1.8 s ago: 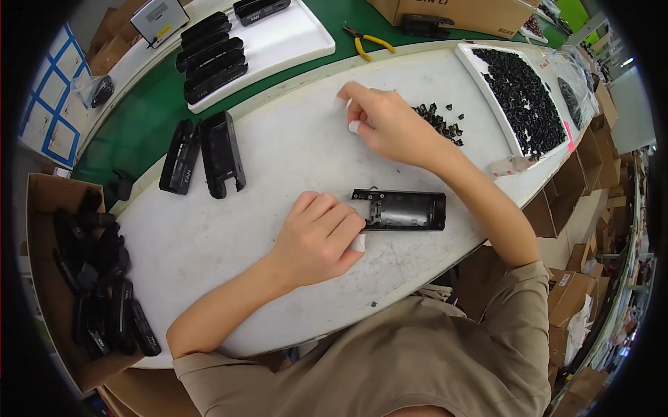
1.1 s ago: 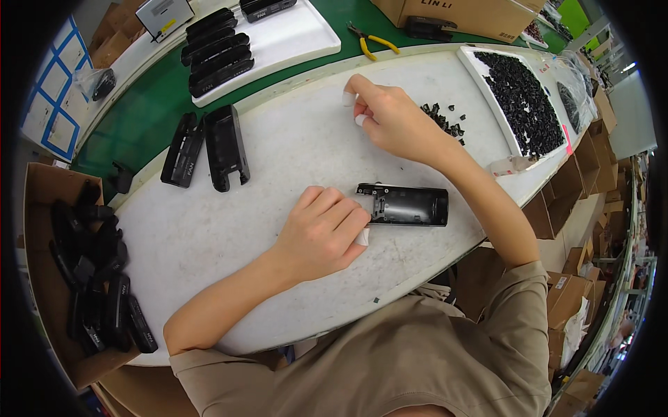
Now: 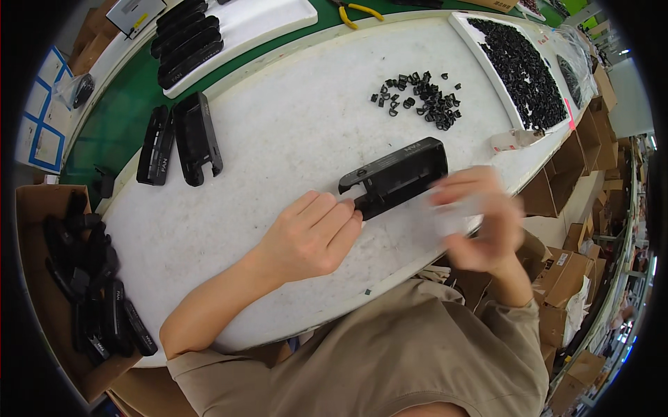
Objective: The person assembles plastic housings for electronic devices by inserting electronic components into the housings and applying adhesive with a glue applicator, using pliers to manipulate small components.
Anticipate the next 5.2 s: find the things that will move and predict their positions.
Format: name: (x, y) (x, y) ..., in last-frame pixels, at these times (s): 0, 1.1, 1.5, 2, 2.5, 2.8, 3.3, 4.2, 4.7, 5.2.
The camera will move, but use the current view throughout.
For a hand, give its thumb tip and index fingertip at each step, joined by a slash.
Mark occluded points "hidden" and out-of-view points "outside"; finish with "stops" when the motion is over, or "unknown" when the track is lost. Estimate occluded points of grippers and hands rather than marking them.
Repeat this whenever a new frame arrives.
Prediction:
black plastic fan housing: (395, 177) (406, 185) (409, 188) (411, 190) (407, 186) (379, 166) (337, 150) outside stops
black plastic fan housing: (197, 138) (197, 138) (197, 138) (197, 138) (197, 138) (197, 138) (197, 138) (197, 138) (197, 138) (217, 144)
black plastic fan housing: (156, 145) (156, 145) (156, 145) (156, 145) (156, 145) (156, 145) (156, 145) (156, 145) (156, 145) (185, 131)
small glue bottle: (512, 141) (462, 231) (442, 238) (440, 239) (476, 227) (526, 170) (511, 152) (509, 161) (507, 160) (504, 158)
left hand: (345, 220)/(347, 217) (349, 222)/(343, 228) (351, 227)/(345, 230) (354, 223)/(343, 237) (347, 220)/(346, 229) (317, 198)/(314, 194) (371, 234)/(364, 180) (242, 4)/outside (221, 113)/(191, 69) (199, 151)/(189, 129)
right hand: (451, 217)/(465, 200) (453, 228)/(469, 214) (422, 237)/(450, 223) (418, 237)/(446, 225) (473, 223)/(482, 207) (530, 188)/(523, 162) (497, 164)/(508, 141) (486, 175)/(507, 155) (486, 172)/(507, 154) (485, 169)/(504, 149)

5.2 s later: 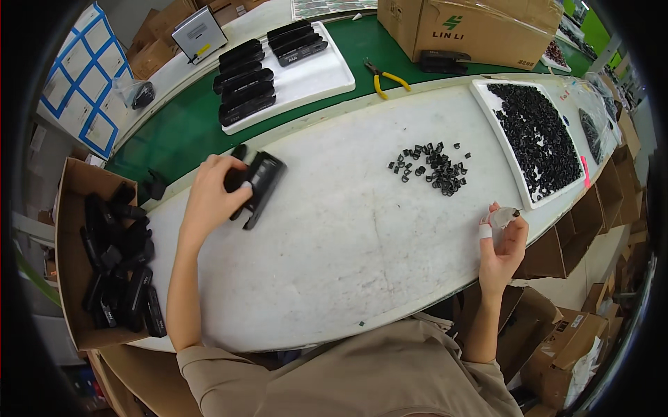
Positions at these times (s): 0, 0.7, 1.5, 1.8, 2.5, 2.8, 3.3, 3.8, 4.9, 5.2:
black plastic fan housing: (260, 188) (388, 215) (410, 258) (402, 260) (378, 252) (382, 253) (384, 253) (384, 254) (388, 257) (391, 250)
black plastic fan housing: (236, 172) (357, 179) (347, 193) stops
small glue bottle: (501, 219) (498, 212) (500, 216) (500, 216) (500, 216) (500, 216) (500, 216) (497, 237) (453, 267) (498, 239)
left hand: (244, 188)/(237, 167) (378, 259)/(373, 201) (375, 288)/(412, 255) (367, 279)/(402, 239) (358, 280)/(368, 246) (359, 282)/(375, 251) (357, 281)/(375, 249) (348, 277)/(367, 246) (344, 276)/(370, 253) (359, 285)/(369, 240)
right hand: (484, 228)/(504, 210) (481, 225)/(505, 205) (453, 228)/(461, 209) (417, 183)/(411, 152) (425, 255)/(432, 240) (418, 273)/(414, 263) (505, 242)/(539, 236) (493, 244)/(501, 227) (434, 267)/(450, 260) (508, 241)/(499, 231)

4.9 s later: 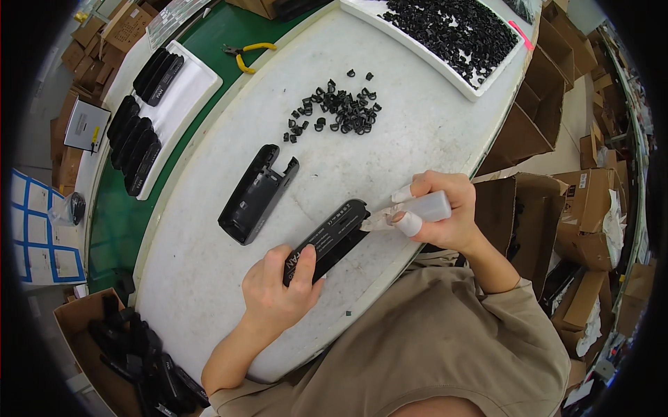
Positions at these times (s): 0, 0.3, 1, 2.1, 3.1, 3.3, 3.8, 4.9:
black plastic fan housing: (329, 241) (325, 232) (404, 234) (345, 211) (345, 213) (349, 213) (348, 213) (331, 208)
small glue bottle: (413, 212) (452, 152) (443, 111) (468, 112) (463, 100) stops
left hand: (312, 271)/(312, 244) (329, 274)/(303, 231) (365, 273)/(369, 245) (319, 261)/(312, 257) (319, 261)/(315, 256) (322, 264)/(318, 256) (325, 265)/(319, 258) (309, 252)/(304, 255)
right hand: (392, 220)/(408, 203) (466, 148)/(451, 141) (437, 127)/(439, 98) (437, 115)/(489, 62) (442, 123)/(505, 69) (480, 139)/(517, 133) (316, 131)/(282, 126) (347, 167)/(323, 147)

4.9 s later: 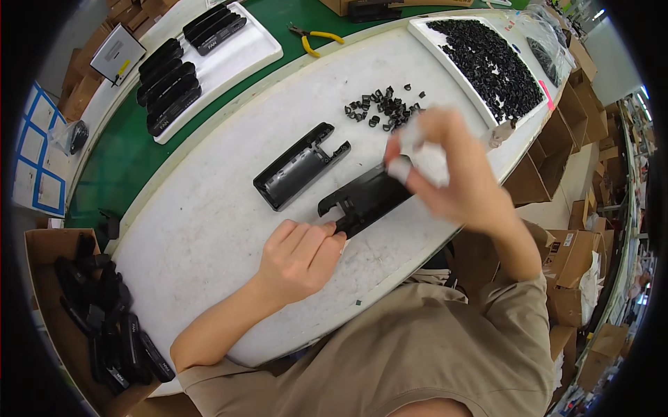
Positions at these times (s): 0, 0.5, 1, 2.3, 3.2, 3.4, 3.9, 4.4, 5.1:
black plastic fan housing: (367, 198) (375, 193) (371, 188) (373, 194) (375, 196) (370, 191) (378, 200) (371, 197) (346, 140)
small glue bottle: (500, 133) (500, 133) (500, 133) (437, 211) (417, 230) (457, 206) (506, 146) (477, 147) (479, 151)
left hand: (333, 235)/(331, 237) (332, 240)/(329, 244) (341, 236)/(326, 236) (331, 229)/(326, 239) (330, 232)/(325, 245) (331, 229)/(328, 236) (331, 241)/(328, 234) (370, 248)/(381, 210) (323, 193)/(323, 176)
right hand: (401, 162)/(399, 135) (369, 242)/(356, 233) (501, 166)/(534, 157) (435, 217)/(444, 191) (395, 244)/(421, 212) (474, 201)/(470, 184) (502, 165)/(496, 134) (461, 163)/(473, 136) (463, 165)/(476, 142)

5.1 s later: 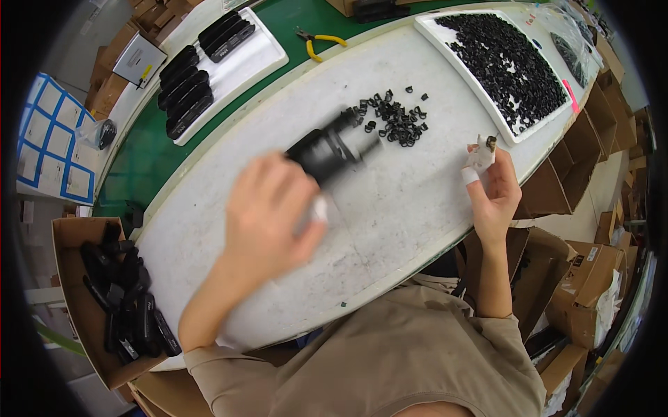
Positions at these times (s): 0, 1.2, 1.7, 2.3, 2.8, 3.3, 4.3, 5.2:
black plastic fan housing: (326, 152) (241, 51) stops
black plastic fan housing: (291, 172) (291, 172) (301, 174) (344, 211) (340, 207) (342, 203) (346, 208) (348, 205)
small glue bottle: (481, 157) (482, 150) (477, 122) (480, 127) (480, 127) (480, 127) (484, 129) (429, 206)
left hand: (307, 202)/(304, 187) (304, 191)/(281, 123) (302, 208)/(296, 189) (336, 237)/(334, 207) (336, 232)/(328, 202) (332, 234)/(336, 215) (326, 234)/(341, 199) (322, 235)/(340, 205)
right hand: (466, 171)/(480, 146) (466, 163)/(478, 138) (467, 136)/(479, 115) (435, 165)/(448, 142) (397, 142)/(389, 123) (381, 211)/(372, 203) (466, 136)/(497, 125) (410, 211)/(427, 202)

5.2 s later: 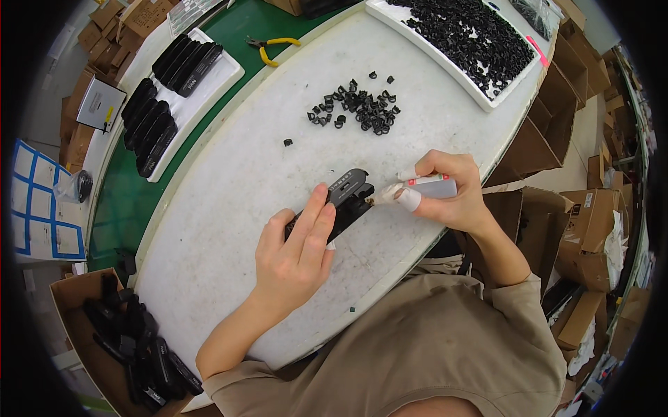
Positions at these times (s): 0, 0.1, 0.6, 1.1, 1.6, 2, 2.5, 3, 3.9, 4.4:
black plastic fan housing: (336, 205) (337, 206) (338, 206) (261, 186) (290, 184) (296, 181) (299, 179) (276, 182) (242, 172) (288, 159)
small glue bottle: (420, 190) (419, 191) (422, 188) (461, 110) (348, 39) (342, 34) (361, 23) (352, 28) stops
small black plastic clip: (288, 142) (288, 142) (288, 142) (288, 142) (288, 142) (288, 142) (288, 142) (288, 142) (291, 147) (292, 170)
left hand: (316, 240)/(328, 207) (317, 238)/(329, 207) (319, 232)/(331, 208) (273, 207)/(250, 196) (307, 238)/(301, 198) (267, 216)/(251, 194) (270, 218)/(261, 213) (252, 225)/(244, 217) (225, 218)/(216, 214) (262, 206)/(260, 205)
right hand: (401, 198)/(417, 185) (400, 200)/(416, 187) (404, 196)/(418, 184) (472, 123)/(453, 106) (359, 58)/(358, 34) (350, 50)/(355, 27) (369, 40)/(377, 16) (378, 43)/(392, 4) (311, 144)/(284, 119) (314, 158)/(328, 141)

